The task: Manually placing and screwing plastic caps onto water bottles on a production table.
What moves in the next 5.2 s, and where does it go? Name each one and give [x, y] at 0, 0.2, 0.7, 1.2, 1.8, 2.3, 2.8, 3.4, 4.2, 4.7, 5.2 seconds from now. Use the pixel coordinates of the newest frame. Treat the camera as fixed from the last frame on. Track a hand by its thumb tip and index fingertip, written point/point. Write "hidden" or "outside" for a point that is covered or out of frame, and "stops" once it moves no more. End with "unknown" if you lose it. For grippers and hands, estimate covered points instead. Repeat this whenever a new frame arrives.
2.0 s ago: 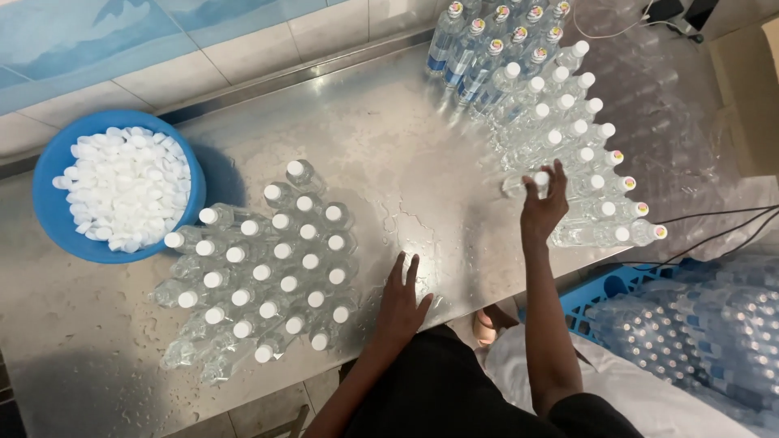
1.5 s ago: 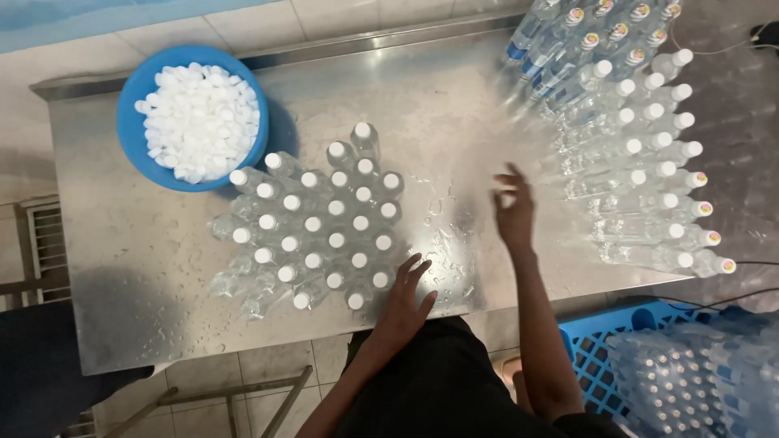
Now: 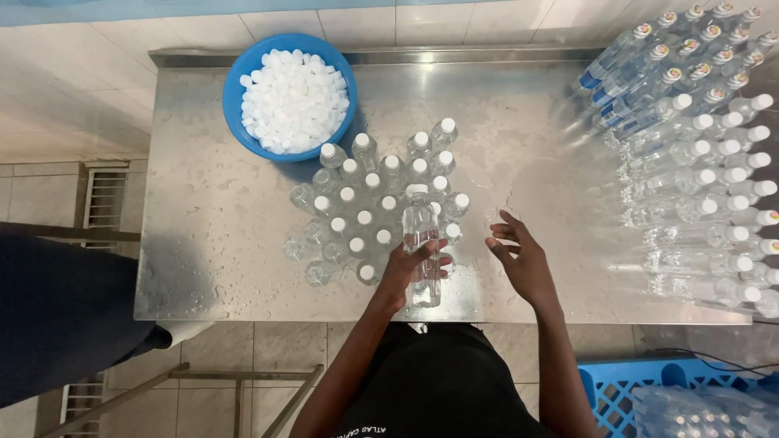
clear water bottle with white cap: [421, 249] [429, 251] [448, 257] [459, 266] [457, 288] [461, 291] [467, 290] [540, 269] [601, 246] [694, 225] [677, 231]
left hand: [435, 242]/[434, 233] [444, 248]/[442, 236] [463, 283]/[451, 251] [475, 291]/[460, 260] [469, 297]/[481, 285] [473, 305]/[479, 288] [480, 297]/[482, 292] [524, 282]/[537, 256] [575, 257]/[611, 244] [553, 264]/[563, 227] [500, 302]/[499, 274]
right hand: [487, 238]/[503, 215] [474, 226]/[483, 202] [470, 216]/[473, 193] [490, 226]/[487, 207] [500, 230]/[490, 206] [514, 237]/[497, 214] [512, 234]/[499, 217] [584, 262]/[583, 257] [642, 260]/[635, 257] [670, 230]/[711, 221] [680, 231]/[717, 215]

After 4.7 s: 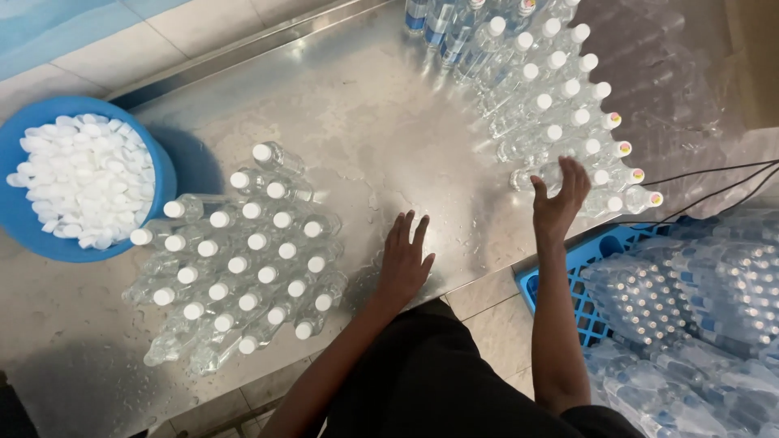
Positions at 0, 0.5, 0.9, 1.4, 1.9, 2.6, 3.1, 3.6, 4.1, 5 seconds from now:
clear water bottle with white cap: [323, 229] [323, 229] [323, 229] [355, 249] [299, 301] [288, 306] [317, 324] [324, 302] [341, 336] [347, 299]
left hand: [432, 257]/[427, 218] [392, 321]/[385, 289] [353, 339]/[347, 313] [314, 361]/[300, 329] [294, 319]/[298, 290] [275, 318]/[290, 293] [326, 356]/[316, 311] [328, 326]/[294, 298] [338, 372]/[357, 335] [342, 341]/[321, 302]
right hand: [530, 175]/[560, 156] [541, 170]/[563, 150] [351, 243]/[334, 198] [339, 277]/[360, 211] [293, 313]/[316, 256] [300, 312]/[309, 273] [295, 300]/[292, 268] [310, 296]/[321, 267] [344, 290]/[331, 257] [344, 275]/[358, 246]

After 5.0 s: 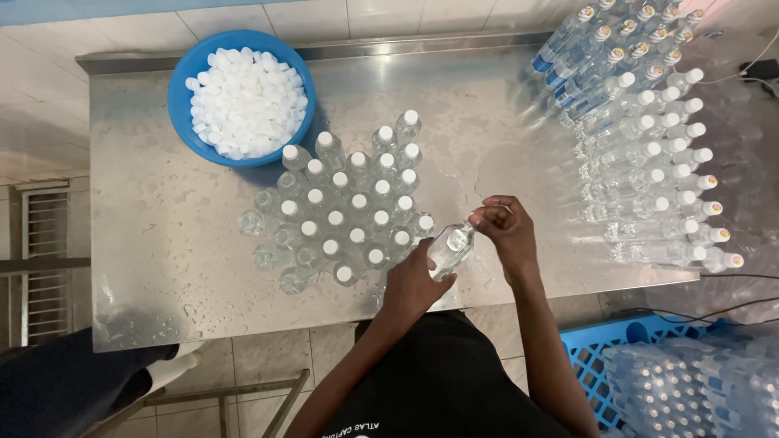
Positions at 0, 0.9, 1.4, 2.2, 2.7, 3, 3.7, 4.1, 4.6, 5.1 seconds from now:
clear water bottle with white cap: [448, 252] [452, 309] [461, 327] [452, 317] [467, 321] [506, 286] [646, 228] [651, 229] hidden hidden
clear water bottle with white cap: [409, 158] [409, 158] [409, 158] [409, 158] [409, 158] [409, 158] [409, 158] [409, 158] [448, 177] [407, 253]
left hand: [452, 275]/[433, 242] [449, 322]/[465, 311] [427, 334]/[471, 348] [442, 310]/[470, 324] [450, 342]/[474, 300] [472, 301]/[506, 273] [457, 299]/[457, 263] [463, 299]/[465, 272] [423, 282]/[404, 246] [412, 246]/[426, 223]
right hand: [473, 218]/[486, 201] [496, 264]/[486, 242] [497, 314]/[487, 279] [504, 253]/[516, 272] [510, 361]/[511, 347] [532, 325]/[525, 294] [643, 238]/[663, 219] [442, 174]/[428, 148] [442, 188]/[449, 173] [449, 194]/[440, 167]

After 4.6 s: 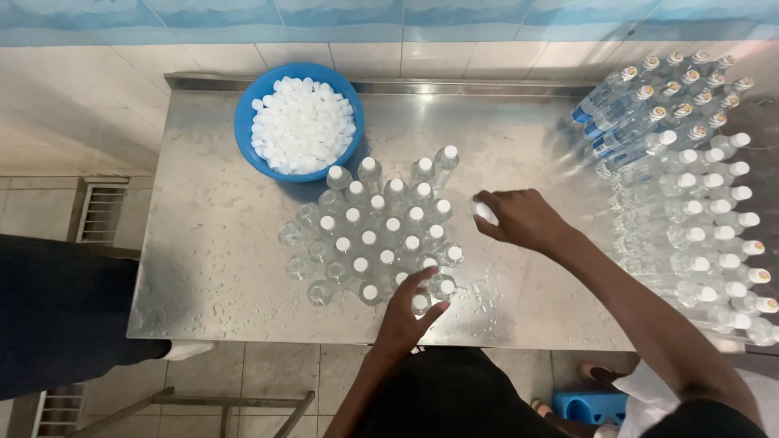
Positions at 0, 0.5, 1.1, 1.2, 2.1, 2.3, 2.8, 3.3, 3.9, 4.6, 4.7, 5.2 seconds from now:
clear water bottle with white cap: [482, 211] [435, 278] [397, 279] [407, 297] [418, 331] [423, 327] [423, 329] [496, 337] [612, 317] [671, 317] stops
clear water bottle with white cap: [449, 255] [449, 255] [449, 255] [449, 255] [449, 255] [449, 255] [449, 255] [449, 255] [449, 255] [449, 255] [448, 259] [472, 277]
left hand: [449, 307]/[433, 270] [443, 270]/[457, 252] [401, 268]/[420, 258] [403, 285]/[429, 272] [429, 339]/[446, 325] [434, 352]/[445, 308] [437, 338]/[443, 330] [508, 330]/[538, 335] [547, 350]/[575, 303] [492, 326]/[494, 314] [482, 327]/[480, 316] [473, 320]/[453, 248]
right hand: [476, 220]/[483, 207] [484, 224]/[477, 199] [461, 238]/[445, 219] [447, 240]/[435, 218] [481, 281]/[481, 283] [490, 327]/[497, 321] [498, 302]/[501, 299] [570, 411]/[584, 383] [624, 328]/[634, 319] [499, 268]/[503, 249] [454, 266]/[456, 246] [486, 292]/[486, 264]

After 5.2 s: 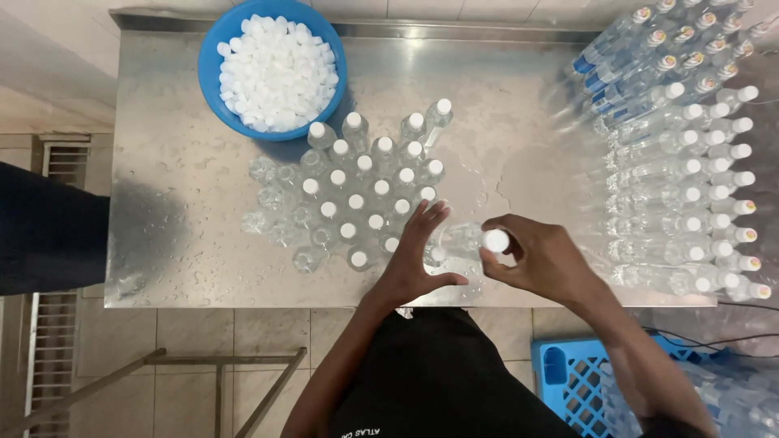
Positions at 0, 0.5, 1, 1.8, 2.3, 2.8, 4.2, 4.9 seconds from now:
clear water bottle with white cap: [469, 241] [416, 262] [441, 272] [460, 269] [477, 283] [470, 284] [549, 234] [611, 141]
left hand: [470, 286]/[449, 211] [429, 291]/[437, 259] [427, 308]/[429, 265] [452, 304]/[455, 259] [450, 298]/[479, 258] [470, 317]/[476, 278] [526, 244]/[542, 213] [573, 236]/[551, 189]
right hand: [484, 257]/[484, 228] [497, 216]/[469, 210] [486, 282]/[488, 249] [521, 262]/[522, 247] [515, 319]/[537, 321] [537, 269]/[545, 274] [613, 245]/[593, 259] [615, 137]/[627, 128]

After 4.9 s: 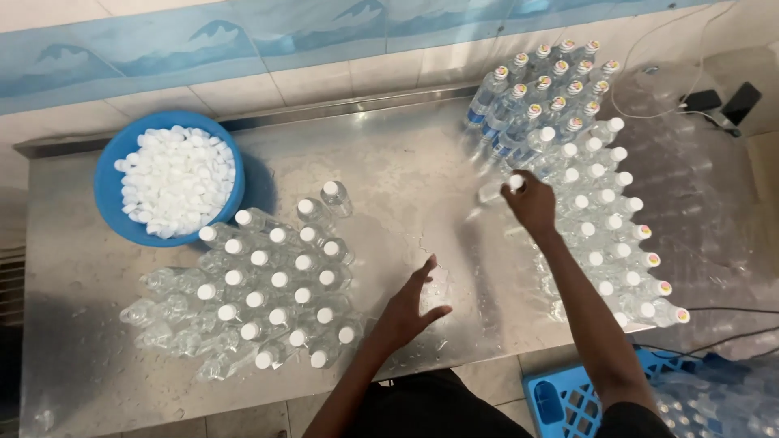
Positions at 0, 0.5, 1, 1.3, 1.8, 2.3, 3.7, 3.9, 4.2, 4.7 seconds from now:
clear water bottle with white cap: [499, 191] [518, 180] stops
clear water bottle with white cap: [337, 201] [337, 201] [345, 245] [296, 338] [260, 335] [277, 350] [385, 384] [384, 368] [352, 404] [361, 373]
left hand: [454, 308]/[433, 257] [374, 362]/[361, 322] [301, 366]/[285, 325] [286, 360]/[311, 308] [244, 334]/[269, 316] [241, 371]/[296, 327] outside/[380, 400] [353, 411]/[373, 402] [353, 415]/[373, 423] [334, 417]/[359, 414]
right hand: [502, 187]/[513, 175] [353, 220]/[351, 167] [319, 283]/[333, 207] [283, 321]/[307, 259] [336, 368]/[346, 329] [372, 321]/[359, 285] [442, 373]/[446, 362] [423, 327]/[433, 318] unknown

